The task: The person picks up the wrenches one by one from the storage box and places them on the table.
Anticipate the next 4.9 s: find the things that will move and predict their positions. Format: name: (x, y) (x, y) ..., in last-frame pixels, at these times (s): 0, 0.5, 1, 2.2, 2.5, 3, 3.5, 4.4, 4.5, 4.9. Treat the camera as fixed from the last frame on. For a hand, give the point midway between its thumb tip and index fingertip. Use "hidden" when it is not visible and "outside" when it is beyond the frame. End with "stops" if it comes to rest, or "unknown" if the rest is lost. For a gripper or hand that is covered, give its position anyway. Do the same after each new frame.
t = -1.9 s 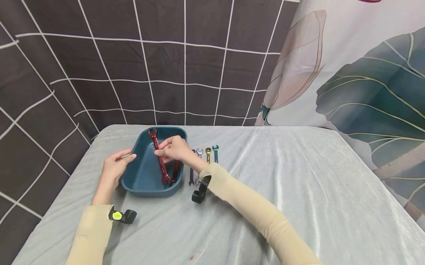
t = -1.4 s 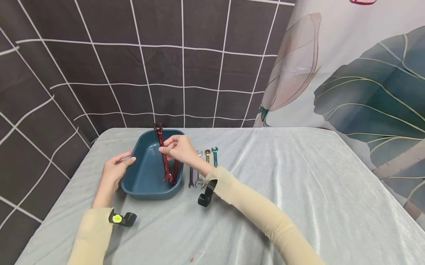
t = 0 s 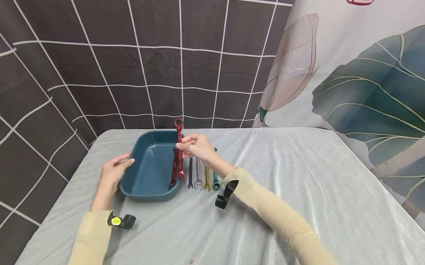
red combination wrench: (180, 149) (187, 156) (193, 158) (213, 161) (218, 162) (224, 162) (224, 166) (224, 169) stops
right hand: (180, 146) (187, 151) (194, 154) (214, 156) (219, 157) (225, 157) (226, 161) (225, 165) stops

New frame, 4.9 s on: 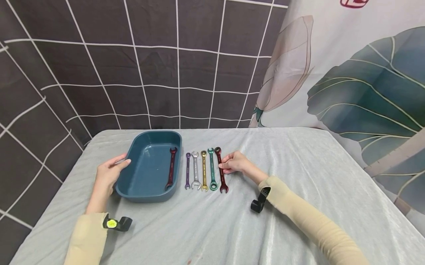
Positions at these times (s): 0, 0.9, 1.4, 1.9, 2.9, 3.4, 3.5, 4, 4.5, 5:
right hand: (223, 166) (223, 167) (225, 167) (225, 165) (212, 161) (201, 159) (197, 158) (184, 156) (175, 155) (168, 153)

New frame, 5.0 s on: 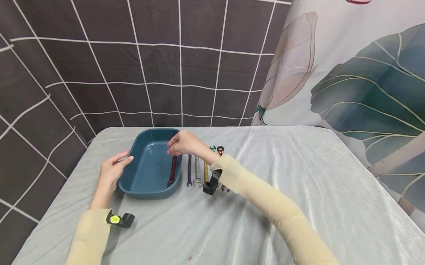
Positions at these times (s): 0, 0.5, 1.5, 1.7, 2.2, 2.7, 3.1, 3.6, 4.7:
right hand: (170, 151) (168, 150) (171, 151) (170, 152) (169, 151) (169, 151) (168, 150) (167, 153) (166, 158)

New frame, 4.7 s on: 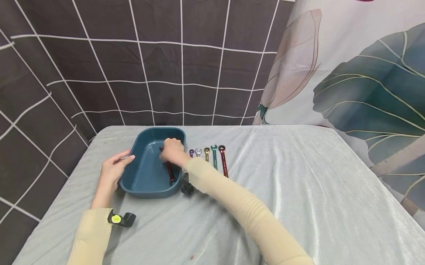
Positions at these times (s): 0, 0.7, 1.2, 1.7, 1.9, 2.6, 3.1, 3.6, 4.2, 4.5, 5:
dark red combination wrench: (168, 166) (166, 165) (164, 166) (159, 160) (156, 159) (154, 156) (156, 156) (158, 152) (165, 149) (168, 146) (180, 141)
right hand: (167, 157) (166, 162) (163, 162) (153, 156) (150, 153) (150, 152) (152, 153) (154, 149) (162, 146) (165, 142) (178, 136)

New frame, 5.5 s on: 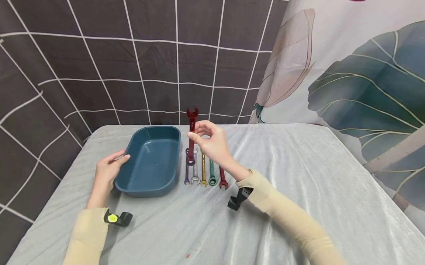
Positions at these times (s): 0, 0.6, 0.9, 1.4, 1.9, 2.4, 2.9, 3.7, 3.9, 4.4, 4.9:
dark red combination wrench: (191, 138) (210, 141) (218, 142) (229, 146) (232, 151) (231, 154) (229, 156) (228, 160) stops
right hand: (192, 132) (211, 134) (219, 134) (230, 139) (233, 143) (232, 147) (230, 149) (229, 153) stops

